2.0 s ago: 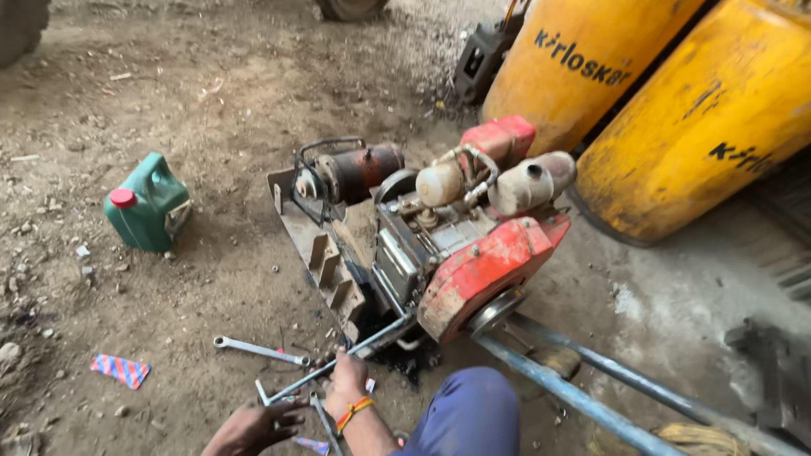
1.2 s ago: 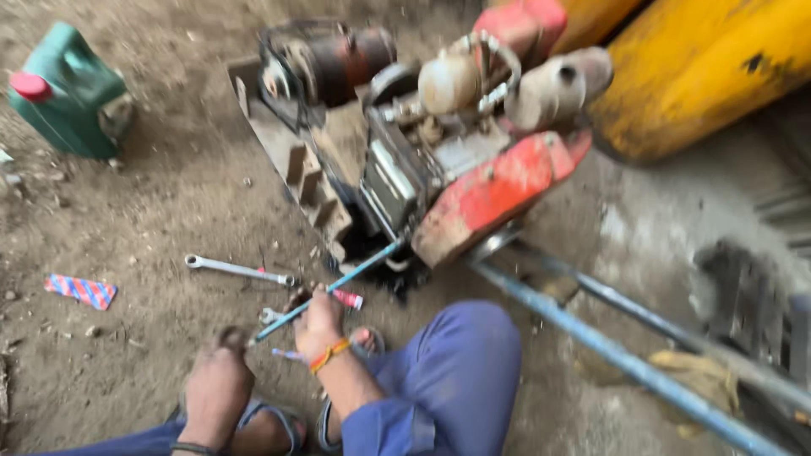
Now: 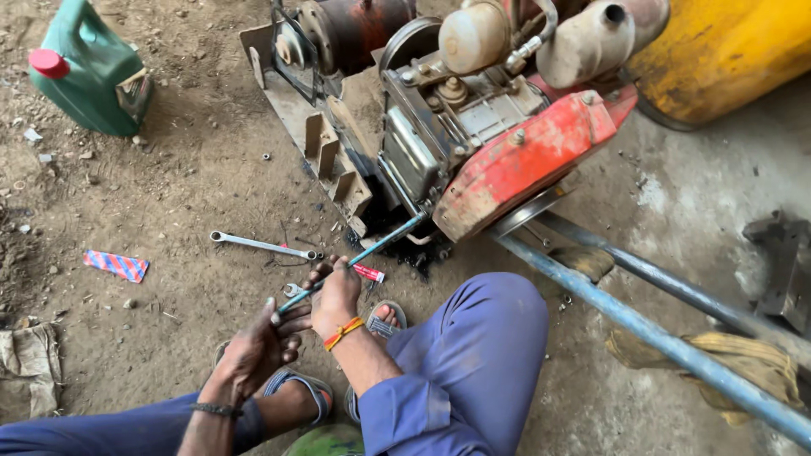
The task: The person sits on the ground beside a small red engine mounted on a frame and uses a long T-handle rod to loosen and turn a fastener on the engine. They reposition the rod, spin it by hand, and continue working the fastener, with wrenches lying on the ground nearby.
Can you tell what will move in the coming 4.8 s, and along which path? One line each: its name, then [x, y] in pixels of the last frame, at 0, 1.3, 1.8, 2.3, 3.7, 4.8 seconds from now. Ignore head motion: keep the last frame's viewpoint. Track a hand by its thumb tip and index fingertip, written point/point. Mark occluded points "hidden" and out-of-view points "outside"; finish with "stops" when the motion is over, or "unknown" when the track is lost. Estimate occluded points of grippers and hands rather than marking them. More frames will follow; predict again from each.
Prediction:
long blue T-handle socket wrench: [351, 262] [351, 266] [352, 265] [349, 261] [350, 259] [325, 267]
left hand: [272, 306]/[298, 330] [282, 319]/[291, 317] [283, 316]/[296, 308] [284, 311]/[288, 296] [274, 297]/[296, 307] [237, 298]/[248, 305]
right hand: [345, 259]/[332, 262] [336, 269]/[326, 271] [335, 267]/[328, 266] [336, 261]/[326, 262] [339, 258]/[331, 258] [348, 250]/[339, 246]

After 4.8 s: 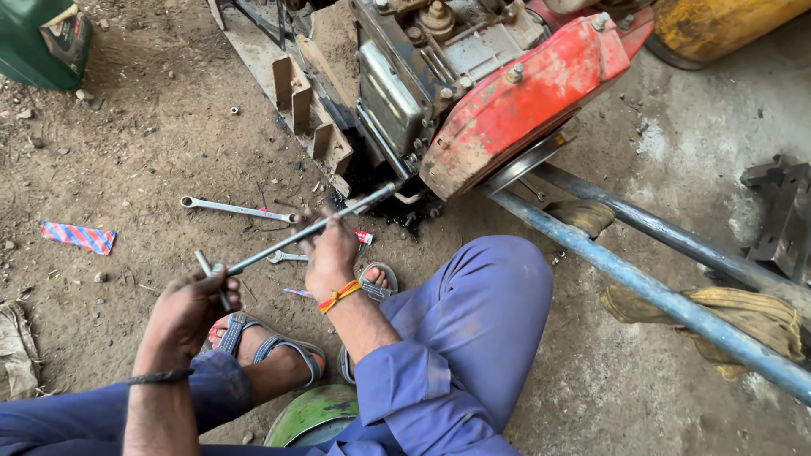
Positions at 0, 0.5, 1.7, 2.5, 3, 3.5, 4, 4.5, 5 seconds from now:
long blue T-handle socket wrench: [308, 232] [318, 199] [327, 209] [279, 219] [265, 213] [290, 210] [301, 211] [306, 217] [307, 215]
left hand: [217, 269]/[230, 275] [221, 258]/[239, 267] [241, 278]/[258, 271] [155, 291]/[165, 280] [129, 285]/[155, 285] [171, 278]/[203, 277] [200, 305]/[186, 273] [194, 294]/[185, 259] [186, 296]/[185, 261]
right hand: [331, 213]/[322, 209] [372, 168]/[362, 147] [375, 179]/[360, 163] [275, 209]/[246, 212] [243, 230]/[231, 226] [265, 227]/[245, 222] [271, 224]/[252, 226] [281, 217]/[255, 224] [285, 215]/[262, 222]

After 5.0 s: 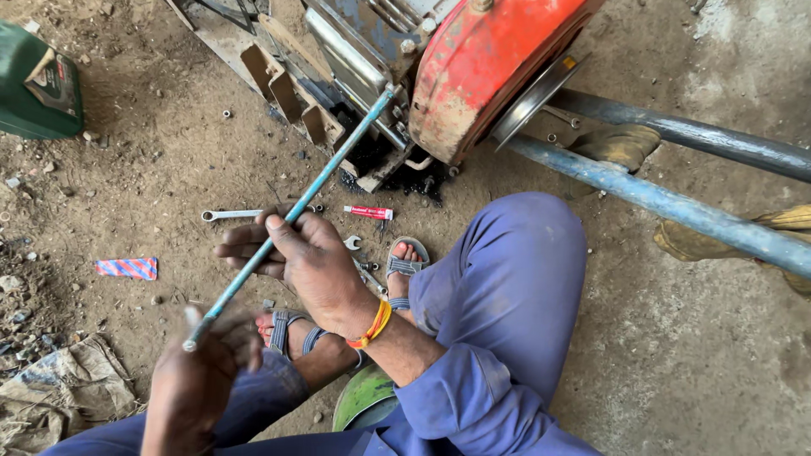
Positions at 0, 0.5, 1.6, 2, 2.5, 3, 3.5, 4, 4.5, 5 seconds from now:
long blue T-handle socket wrench: [297, 210] [297, 206] [299, 206] [306, 205] [309, 201] [303, 206] [312, 206] [314, 202] [315, 205] [286, 239]
left hand: [191, 319]/[192, 280] [220, 317]/[252, 288] [214, 312]/[196, 275] [235, 316]/[213, 281] [247, 311]/[218, 269] [175, 317]/[234, 293] [227, 321]/[224, 287] [167, 309]/[272, 353] [229, 330]/[260, 282] [177, 311]/[204, 313]
right hand: [271, 216]/[249, 229] [273, 212]/[257, 222] [282, 208]/[265, 223] [283, 205]/[257, 223] [289, 207]/[270, 220] [288, 206]/[275, 219] [294, 208]/[281, 206] [294, 207]/[283, 204] [299, 206]/[290, 199] [274, 238]/[267, 233]

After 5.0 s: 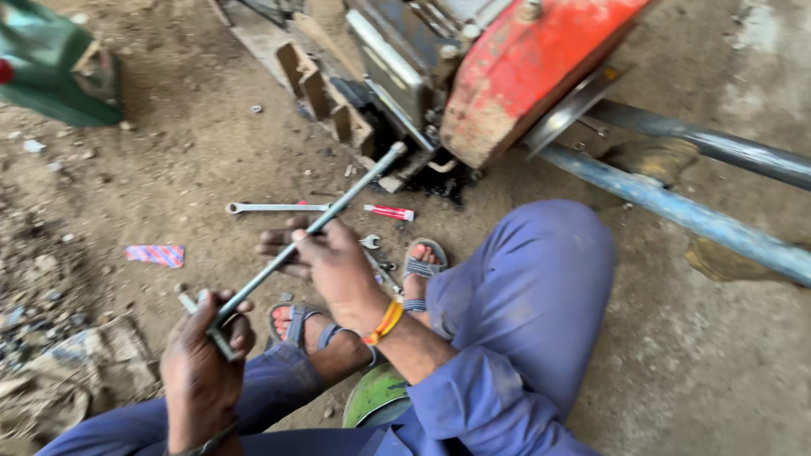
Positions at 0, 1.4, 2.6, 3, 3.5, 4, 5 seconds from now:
long blue T-handle socket wrench: [308, 234] [345, 213] [351, 216] [347, 215] [349, 215] [354, 212] [347, 211]
left hand: [201, 298]/[225, 301] [260, 299]/[266, 282] [255, 309]/[255, 282] [259, 299]/[267, 275] [246, 314]/[254, 286] [223, 298]/[237, 283] [264, 306]/[276, 278]
right hand: [297, 233]/[290, 228] [314, 236]/[299, 231] [327, 235]/[313, 229] [324, 233]/[309, 226] stops

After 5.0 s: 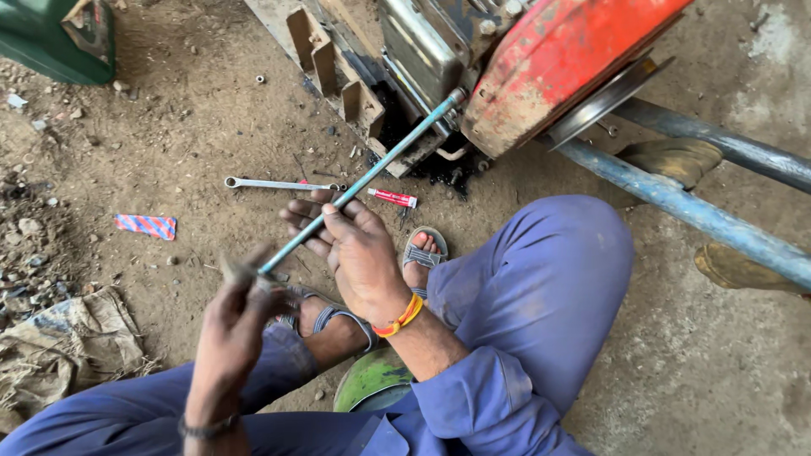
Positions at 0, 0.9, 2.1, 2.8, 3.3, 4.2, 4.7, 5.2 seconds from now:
long blue T-handle socket wrench: [356, 189] [364, 189] [360, 193] [362, 190] [357, 185] [344, 213] [368, 195] [369, 198]
left hand: [264, 281]/[277, 253] [267, 285]/[274, 258] [262, 277]/[264, 259] [253, 285]/[254, 251] [246, 272]/[245, 246] [242, 268]/[250, 258] [274, 259]/[286, 253] [277, 267]/[291, 264]
right hand: [331, 208]/[314, 198] [331, 206]/[319, 198] [332, 212]/[325, 200] [323, 212]/[315, 199] [324, 212]/[316, 198] [325, 218]/[323, 210] [350, 203]/[347, 189] [345, 209]/[343, 196]

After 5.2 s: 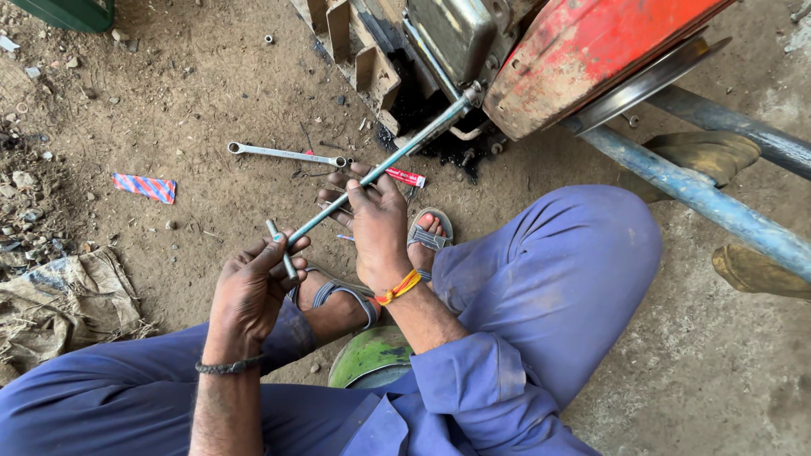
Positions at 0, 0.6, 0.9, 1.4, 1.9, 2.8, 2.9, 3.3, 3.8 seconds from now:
long blue T-handle socket wrench: [378, 172] [387, 176] [385, 176] [375, 175] [379, 171] [378, 169] [379, 171] [384, 168] [410, 157]
left hand: [278, 238]/[293, 235] [293, 244]/[308, 239] [297, 247]/[306, 243] [290, 256]/[280, 230] [266, 245]/[275, 233] [286, 246]/[294, 235] [288, 256]/[292, 227] [306, 242]/[303, 223] [297, 243]/[293, 205]
right hand: [353, 182]/[351, 168] [360, 188]/[362, 173] [360, 186]/[360, 170] [351, 184]/[335, 176] [352, 182]/[339, 184] [351, 179]/[337, 177] [353, 181]/[341, 177] [358, 177]/[347, 171] [376, 174]/[367, 173]

